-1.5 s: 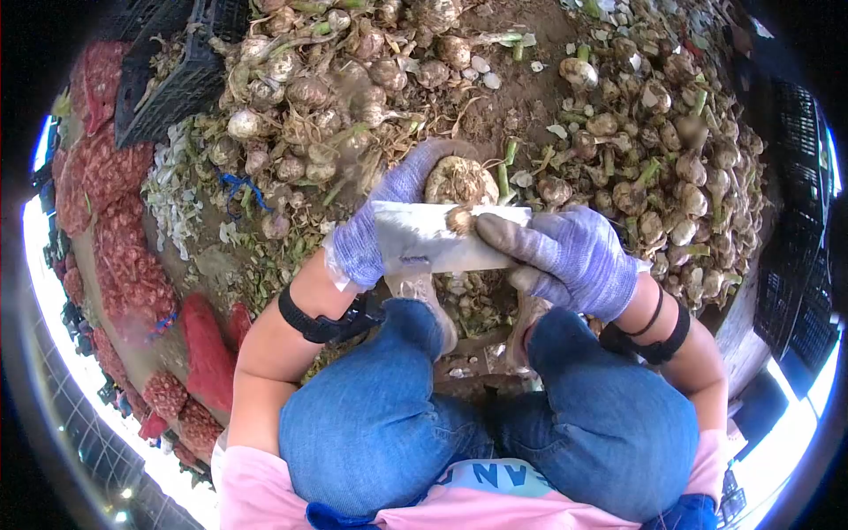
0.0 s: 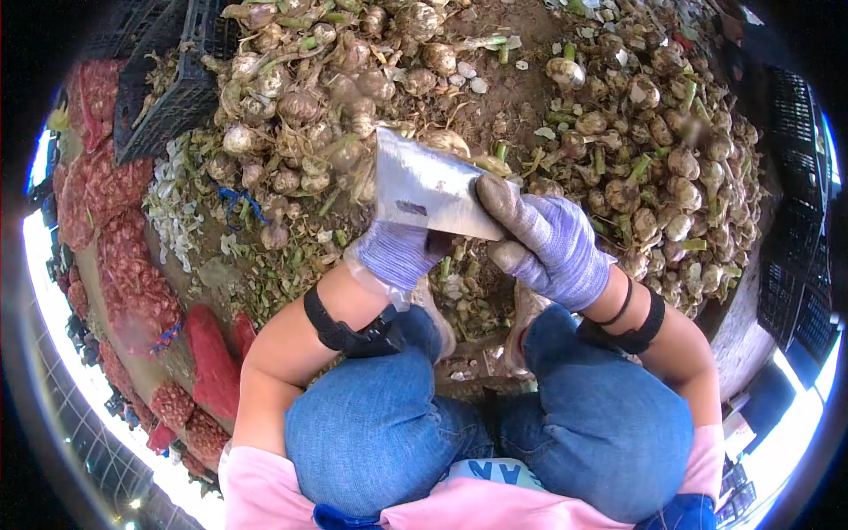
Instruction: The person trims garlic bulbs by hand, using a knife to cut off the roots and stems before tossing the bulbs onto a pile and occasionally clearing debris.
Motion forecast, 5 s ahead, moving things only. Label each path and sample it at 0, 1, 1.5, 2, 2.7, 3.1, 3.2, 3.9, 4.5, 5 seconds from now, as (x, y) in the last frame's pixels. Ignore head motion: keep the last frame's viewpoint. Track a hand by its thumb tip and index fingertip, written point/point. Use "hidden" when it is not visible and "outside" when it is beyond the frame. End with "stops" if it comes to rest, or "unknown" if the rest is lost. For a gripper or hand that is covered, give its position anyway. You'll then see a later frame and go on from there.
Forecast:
wide-bladed knife: (448, 195) (523, 163) (534, 137) (559, 133) (590, 124) (592, 118) (590, 119) (595, 108) (571, 128) (563, 132)
pale garlic bulb with green stem: (445, 146) (417, 155) (471, 176) (515, 158) (547, 144) (551, 145) (551, 146) (503, 92) (215, 93) hidden
left hand: (435, 176)/(450, 156) (438, 181)/(431, 141) (488, 212)/(467, 151) (511, 187)/(492, 133) (526, 172)/(513, 137) (545, 175)/(541, 132) (547, 180)/(536, 140) (491, 119)/(475, 72) (265, 123)/(249, 116) (305, 94)/(298, 70)
right hand: (497, 254)/(484, 181) (545, 215)/(539, 179) (536, 199)/(533, 141) (538, 192)/(551, 119) (574, 175)/(578, 112) (578, 179)/(581, 111) (585, 177)/(575, 117) (580, 170)/(589, 115) (579, 168)/(572, 141) (571, 170)/(564, 146)

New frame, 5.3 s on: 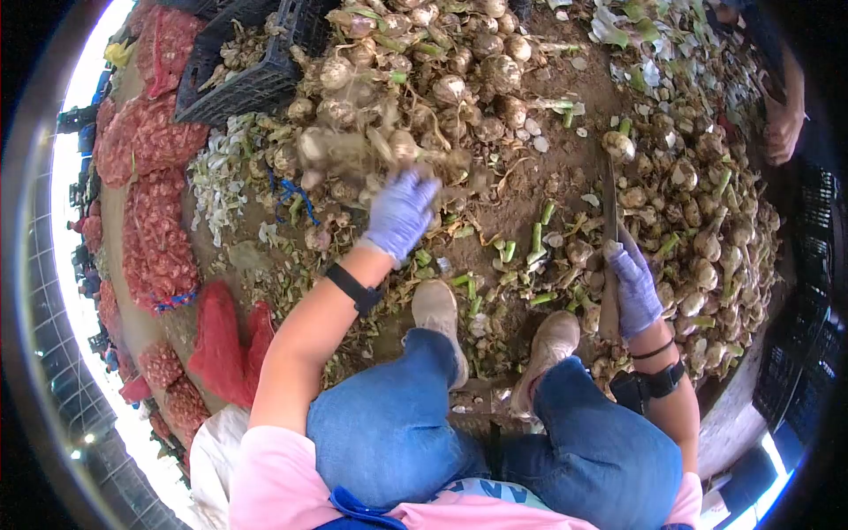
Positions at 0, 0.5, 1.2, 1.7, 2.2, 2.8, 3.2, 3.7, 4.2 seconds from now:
wide-bladed knife: (611, 209) (610, 210) (613, 213) (613, 206) (582, 203) (515, 256) (477, 296) (581, 233) (559, 278)
large dirty garlic bulb: (448, 90) (448, 90) (448, 90) (482, 104) (553, 241) (532, 246) (516, 250) (506, 278) (498, 261)
garlic bulb with thick brown roots: hidden hidden hidden hidden (524, 280) (530, 336) stops
left hand: (431, 201)/(433, 181) (451, 126)/(444, 97) (280, 43)/(290, 34) (503, 130)/(479, 94) (524, 257)/(544, 206) (520, 283)/(532, 221) (526, 320)/(522, 211) (513, 317)/(523, 243) (492, 338)/(499, 317)
right hand: (612, 243)/(609, 220) (610, 246)/(609, 222) (612, 252)/(607, 226) (613, 242)/(610, 218) (576, 255)/(569, 201) (554, 317)/(552, 257) (531, 344)/(508, 298) (594, 286)/(596, 248) (587, 312)/(573, 274)

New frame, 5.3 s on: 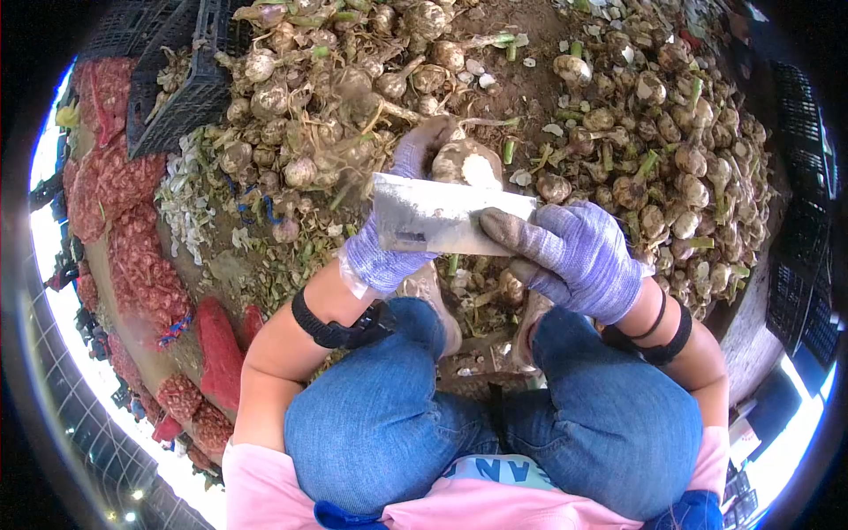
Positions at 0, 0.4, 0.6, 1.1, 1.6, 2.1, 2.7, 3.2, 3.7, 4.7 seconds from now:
wide-bladed knife: (453, 219) (443, 228) (454, 229) (550, 190) (538, 169) (525, 127) (513, 129) (502, 140) (537, 120) (449, 247)
large dirty garlic bulb: (466, 168) (471, 177) (469, 184) (592, 154) hidden hidden hidden hidden hidden hidden
garlic bulb with loose brown skin: (423, 135) (423, 135) (423, 135) (423, 135) (433, 137) (474, 193) (497, 219) (506, 219) (482, 184) (477, 192)
left hand: (505, 233)/(458, 135) (513, 250)/(462, 144) (507, 257)/(462, 161) (496, 179)/(487, 139) (432, 169)/(436, 122) (469, 181)/(483, 154) (509, 252)/(493, 169) (510, 255)/(503, 172) (509, 227)/(481, 146) (505, 258)/(481, 159)
right hand: (522, 262)/(480, 217) (517, 276)/(474, 231) (534, 252)/(505, 204) (557, 224)/(551, 185) (560, 218)/(558, 178) (529, 211)/(536, 136) (521, 223)/(529, 137) (508, 235)/(520, 151) (546, 200)/(550, 135) (512, 284)/(482, 235)

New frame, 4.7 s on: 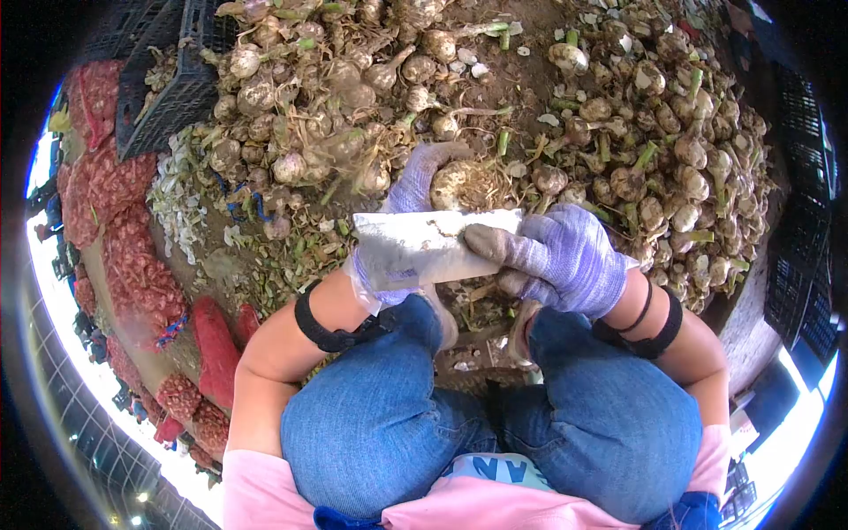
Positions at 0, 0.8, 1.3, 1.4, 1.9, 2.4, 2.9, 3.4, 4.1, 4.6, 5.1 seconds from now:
wide-bladed knife: (440, 245) (521, 161) (529, 200) (534, 198) (535, 181) (530, 159) (526, 136) (502, 130) (436, 245) (544, 148) (487, 174)
garlic bulb with loose brown skin: (468, 188) (447, 243) (369, 191) (401, 133) hidden hidden hidden hidden hidden hidden hidden
garlic bulb with long dry stem: (445, 126) (445, 126) (445, 126) (445, 126) (445, 126) (437, 174) (467, 191) (500, 226) (467, 188) (445, 207) (471, 243)
left hand: (499, 256)/(473, 152) (476, 277)/(463, 241) (359, 145)/(382, 149) (375, 98)/(399, 89) (434, 143)/(448, 115) (418, 171)/(443, 141) (450, 188)/(474, 165) (515, 274)/(506, 190) (478, 213)/(489, 179) (482, 246)/(454, 164) (496, 253)/(490, 215)
right hand: (507, 283)/(474, 233) (566, 218)/(546, 169) (562, 233)/(547, 219) (562, 223)/(549, 205) (564, 218)/(553, 192) (562, 207)/(541, 171) (536, 223)/(534, 145) (521, 224)/(519, 130) (512, 287)/(465, 231) (567, 220)/(566, 162) (551, 240)/(524, 184)

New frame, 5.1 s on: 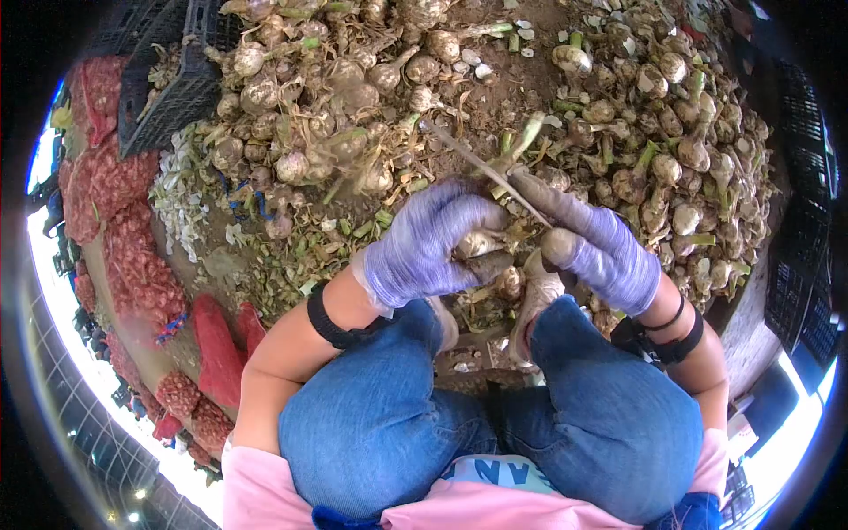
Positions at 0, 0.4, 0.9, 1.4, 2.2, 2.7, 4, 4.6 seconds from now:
wide-bladed knife: (490, 175) (535, 202) (537, 178) (453, 206) (450, 252) (515, 204) (563, 170) (438, 236)
garlic bulb with thick brown roots: (509, 282) (509, 282) (509, 282) (509, 282) (509, 282) (509, 282) (464, 205) (428, 186)
garlic bulb with long dry stem: (474, 244) (546, 114) hidden hidden hidden hidden hidden hidden
small dirty garlic bulb: (421, 98) (421, 98) (420, 97) (423, 164) (458, 203) hidden hidden hidden
left hand: (499, 254)/(493, 216) (490, 176)/(492, 120) (445, 113)/(406, 92) (451, 211)/(437, 135) (489, 257)/(468, 177) (473, 285)/(458, 267) (463, 232)/(470, 184) (430, 195)/(453, 157)
right hand: (554, 241)/(528, 185) (560, 225)/(550, 203) (555, 211)/(547, 185) (515, 259)/(485, 198) (517, 260)/(493, 207) (554, 250)/(525, 203) (580, 199)/(572, 181) (503, 277)/(463, 221)

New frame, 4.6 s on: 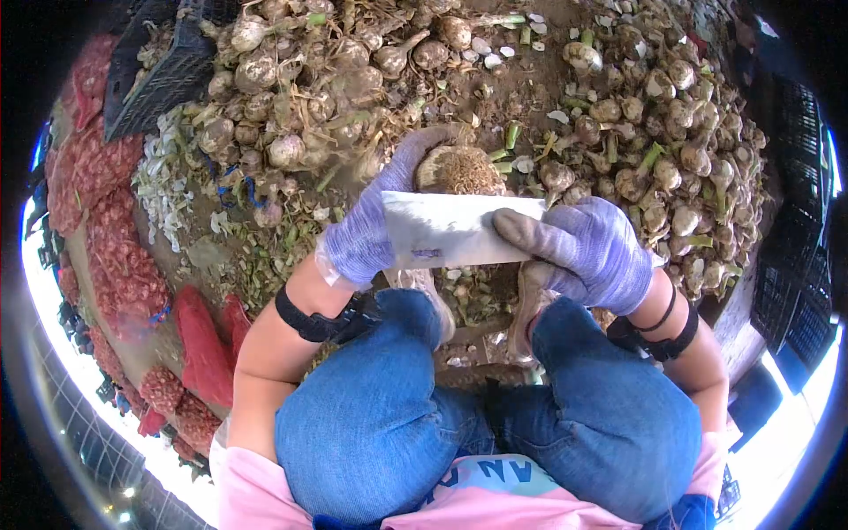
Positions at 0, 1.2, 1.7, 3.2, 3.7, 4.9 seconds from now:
wide-bladed knife: (464, 229) (459, 250) (584, 135) (547, 202) (550, 205) (448, 244)
garlic bulb with thick brown roots: (458, 175) (494, 190) (476, 192) hidden hidden hidden
left hand: (466, 184)/(479, 146) (515, 262)/(482, 148) (502, 249)/(476, 141) (352, 211)/(339, 183) (338, 213)/(355, 177) (513, 210)/(511, 164)
right hand: (529, 273)/(495, 215) (523, 286)/(487, 235) (601, 195)/(605, 152) (562, 229)/(551, 200) (560, 228)/(549, 198) (521, 286)/(484, 236)

